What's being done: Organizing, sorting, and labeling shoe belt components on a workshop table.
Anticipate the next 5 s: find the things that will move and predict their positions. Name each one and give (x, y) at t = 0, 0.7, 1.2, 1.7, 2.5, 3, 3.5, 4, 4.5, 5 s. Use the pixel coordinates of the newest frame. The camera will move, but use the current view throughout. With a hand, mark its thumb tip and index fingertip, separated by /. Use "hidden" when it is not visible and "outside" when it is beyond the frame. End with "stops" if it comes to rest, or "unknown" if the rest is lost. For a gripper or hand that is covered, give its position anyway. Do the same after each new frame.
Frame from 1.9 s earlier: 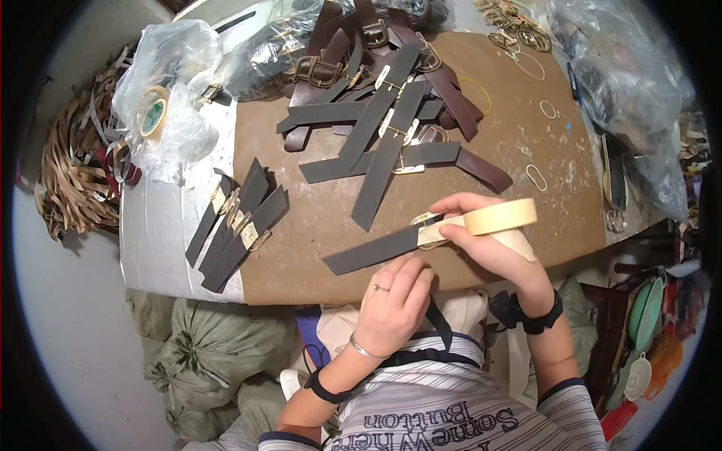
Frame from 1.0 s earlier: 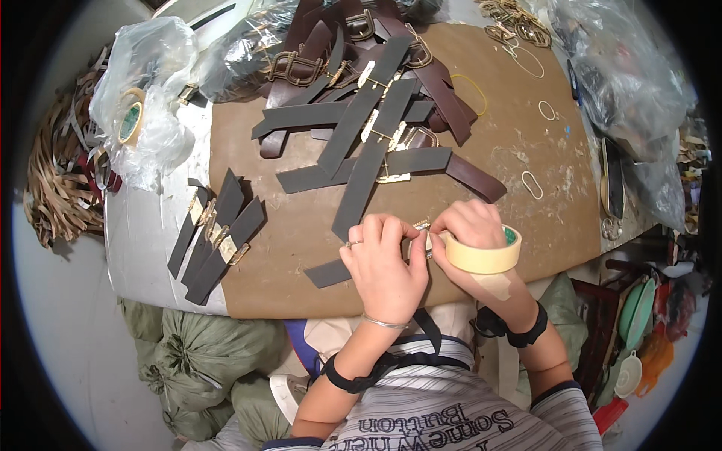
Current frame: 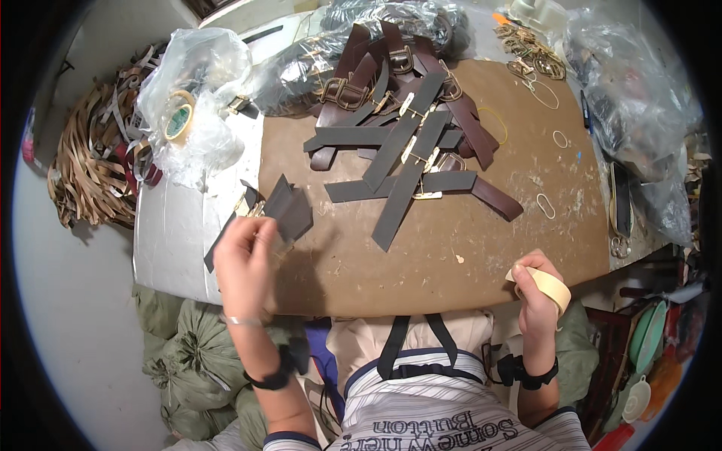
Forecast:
roll of cream masking tape: (547, 291) (543, 318) (514, 288) (509, 275) (501, 274) (498, 300) (550, 290) (537, 301) (551, 311) (504, 281)
dark strap with gold buckle: (269, 225) (270, 250) (270, 250) (270, 250) (270, 250) (270, 250) (270, 250) hidden hidden hidden
dark strap with gold buckle: (411, 177) (418, 263) (412, 278) (411, 277) (413, 281) (411, 281) (376, 280) (222, 193) stops
dark strap with gold buckle: (403, 131) (403, 131) (403, 131) (403, 131) (403, 131) (403, 131) (403, 131) (403, 131) (408, 165) (413, 283)
left hand: (273, 231)/(271, 226) (408, 281)/(414, 248) (436, 276)/(440, 258) (421, 281)/(421, 261) (434, 307)/(440, 277) (441, 268)/(432, 266) (394, 279)/(381, 264) (234, 206)/(226, 195) (407, 185)/(406, 156) (426, 321)/(434, 305)
right hand: (516, 272)/(517, 270) (506, 319)/(504, 284) (471, 283)/(467, 274) (459, 273)/(454, 263) (459, 269)/(463, 265) (452, 284)/(457, 280) (527, 277)/(528, 270) (512, 288)/(517, 253) (518, 306)/(518, 289) (458, 279)/(457, 265)

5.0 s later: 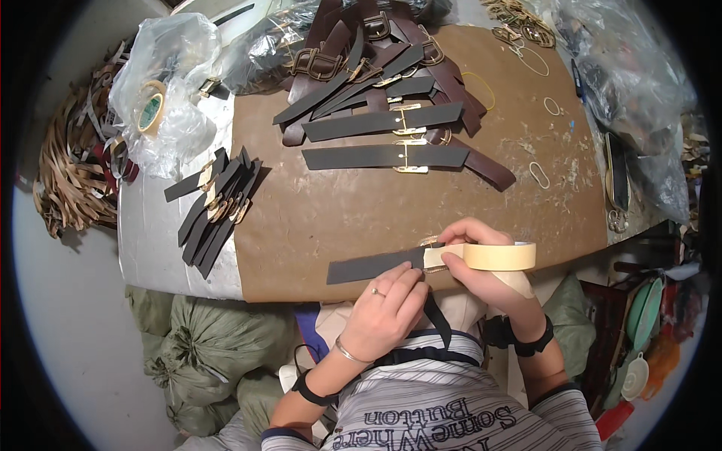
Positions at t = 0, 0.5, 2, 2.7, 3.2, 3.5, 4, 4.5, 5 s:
roll of cream masking tape: (500, 256) (503, 256) (541, 276) (528, 274) (488, 258) (495, 253) (494, 278) (543, 277) (519, 277)
dark strap with gold buckle: (400, 262) (403, 262) (217, 218) (228, 230) (228, 230) (228, 230) (228, 230) (228, 230) hidden
dark strap with gold buckle: (386, 157) (386, 157) (386, 157) (402, 257) (396, 259) (397, 262) (395, 261) (403, 268) (224, 222)
left hand: (417, 301)/(425, 284) (428, 298)/(430, 264) (236, 207)/(216, 193) (402, 280)/(411, 255) (430, 292)/(429, 264) (433, 288)/(434, 257) (432, 243)/(422, 246) (422, 260)/(404, 239) (344, 142)/(328, 108)
right hand: (450, 256)/(448, 240) (458, 249)/(463, 238) (508, 268)/(503, 257) (477, 266)/(474, 240) (438, 253)/(438, 237) (451, 248)/(454, 239) (448, 258)/(452, 255) (512, 256)/(517, 251) (486, 268)/(505, 211)

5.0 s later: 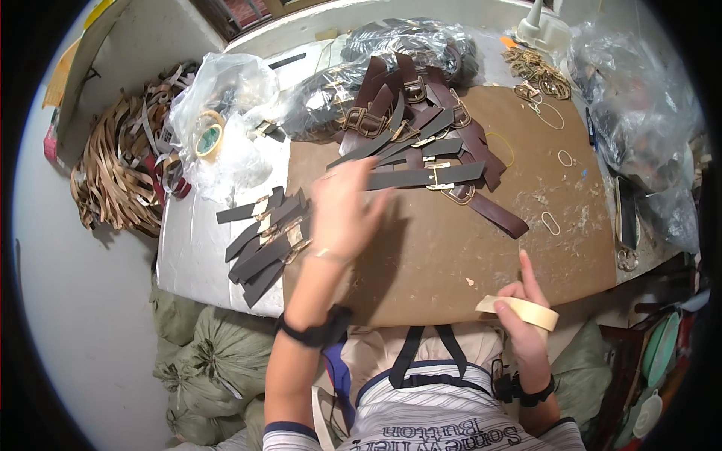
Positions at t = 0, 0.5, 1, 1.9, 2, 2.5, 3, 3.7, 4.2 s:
roll of cream masking tape: (528, 312) (554, 322) (513, 280) (496, 287) (504, 280) (506, 286) (575, 297) (531, 321) (521, 362)
dark strap with gold buckle: (420, 177) (431, 287) (427, 299) (422, 301) (423, 299) (425, 301) (431, 299) hidden hidden
curved dark strap with gold buckle: (380, 140) (380, 140) (380, 140) (380, 140) (380, 140) (380, 140) (380, 140) (365, 149) (446, 294)
left hand: (386, 193)/(374, 163) (442, 300)/(444, 254) (448, 309)/(445, 288) (448, 320)/(449, 298) (449, 320)/(448, 295) (455, 282)/(448, 278) (465, 297)/(444, 279) (369, 149)/(369, 137) (430, 326)/(448, 302)
right hand: (498, 304)/(518, 256) (521, 316)/(524, 289) (467, 283)/(465, 273) (455, 288)/(457, 277) (463, 285)/(467, 274) (468, 284)/(472, 278) (547, 276)/(553, 272) (499, 311)/(494, 304) (477, 365)/(461, 344)

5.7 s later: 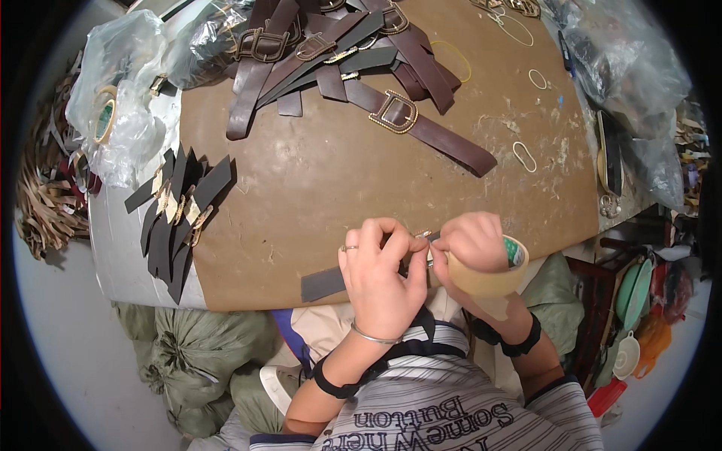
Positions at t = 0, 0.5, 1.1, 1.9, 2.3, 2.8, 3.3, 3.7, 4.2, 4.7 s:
roll of cream masking tape: (489, 268) (539, 303) (532, 267) (550, 291) (487, 245) (492, 244) (454, 245) (462, 238) (502, 279) (532, 268)
curved dark strap with gold buckle: (384, 264) (398, 258) (177, 232) (193, 219) (193, 219) (193, 219) (193, 219) (193, 219) (193, 219) hidden
brown strap with dark backing and gold buckle: (261, 47) (261, 47) (261, 47) (370, 249) (361, 267) (350, 274) (348, 273) (354, 271) (362, 265) (171, 222)
left hand: (419, 249)/(417, 251) (427, 245)/(418, 232) (175, 203)/(167, 192) (365, 251)/(385, 237) (394, 269)/(381, 222) (386, 274)/(371, 244) (398, 286)/(391, 263) (396, 274)/(390, 250) (395, 239)/(380, 232) (205, 195)/(172, 178)
right hand: (440, 251)/(442, 247) (492, 274)/(500, 272) (503, 251)/(496, 240) (511, 295)/(508, 273) (428, 247)/(421, 234) (427, 241)/(422, 231) (398, 252)/(400, 237) (406, 244)/(413, 236) (446, 262)/(448, 261) (502, 256)/(496, 249)

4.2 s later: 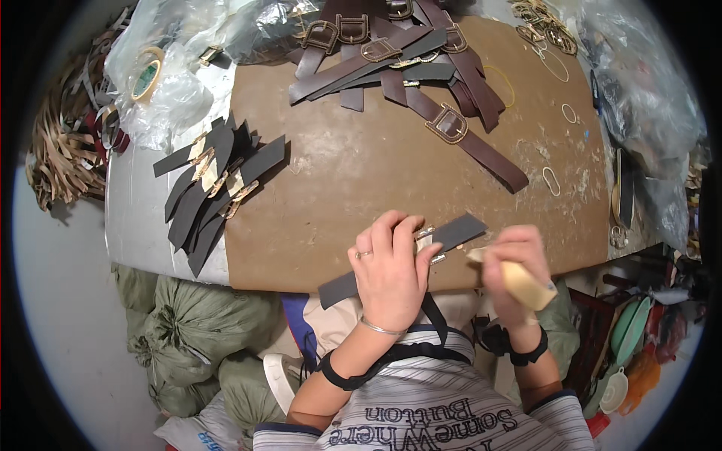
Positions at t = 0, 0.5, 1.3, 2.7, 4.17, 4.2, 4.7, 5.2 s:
roll of cream masking tape: (526, 285) (549, 282) (559, 317) (507, 285) (544, 288) (539, 287) (544, 304) (527, 268)
brown strap with dark backing and gold buckle: (404, 258) (219, 187) hidden hidden hidden hidden hidden hidden
brown strap with dark backing and gold buckle: (377, 51) (377, 51) (429, 217) (413, 261) (234, 181) (235, 183) (233, 194) (233, 194)
brown strap with ornate gold buckle: (464, 135) (464, 135) (464, 135) (464, 135) (464, 135) (464, 135) (466, 144) (459, 253)
left hand: (431, 240)/(420, 231) (254, 168)/(225, 143) (409, 235)/(427, 220) (419, 293)/(431, 276) (271, 179)/(252, 167) (262, 165)/(243, 153) (450, 147)/(457, 134) (420, 294)/(431, 281)
right hand: (478, 266)/(481, 265) (524, 267)/(520, 261) (521, 317)/(517, 297) (463, 261)/(468, 226) (516, 273)/(515, 248) (512, 271)/(513, 239) (507, 296)/(516, 252) (473, 259)/(468, 244)

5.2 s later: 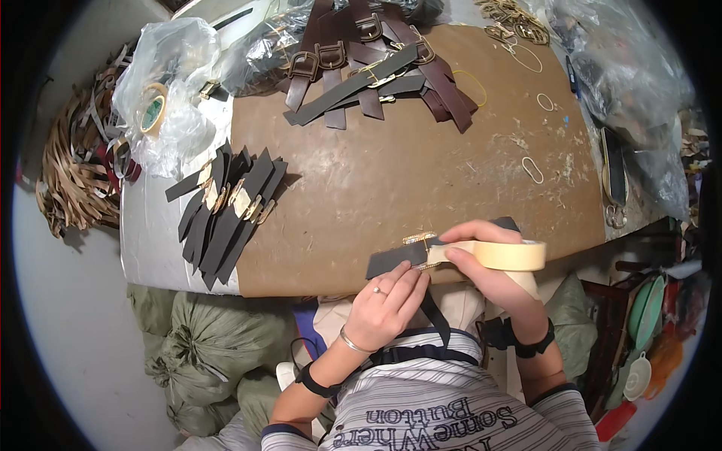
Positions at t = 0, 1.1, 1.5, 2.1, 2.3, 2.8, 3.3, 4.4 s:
roll of cream masking tape: (510, 255) (503, 257) (556, 265) (545, 266) (538, 266) (565, 274) (499, 264) (513, 263)
brown strap with ornate gold buckle: (443, 248) (445, 247) (448, 249) (264, 241) stops
dark strap with gold buckle: (354, 83) (354, 83) (354, 83) (354, 83) (354, 83) (405, 145) (421, 254) (405, 256)
left hand: (413, 292)/(421, 278) (443, 237)/(438, 236) (448, 252)/(441, 231) (260, 256)/(263, 264) (322, 152)/(316, 142) (408, 164)/(406, 132) (422, 266)/(425, 238) (414, 280)/(415, 271)
right hand: (456, 252)/(449, 239) (462, 247)/(464, 241) (531, 235)/(535, 234) (516, 241)/(520, 241) (499, 244)/(503, 240) (532, 261)/(529, 246) (447, 268)/(444, 241) (459, 253)/(456, 209)

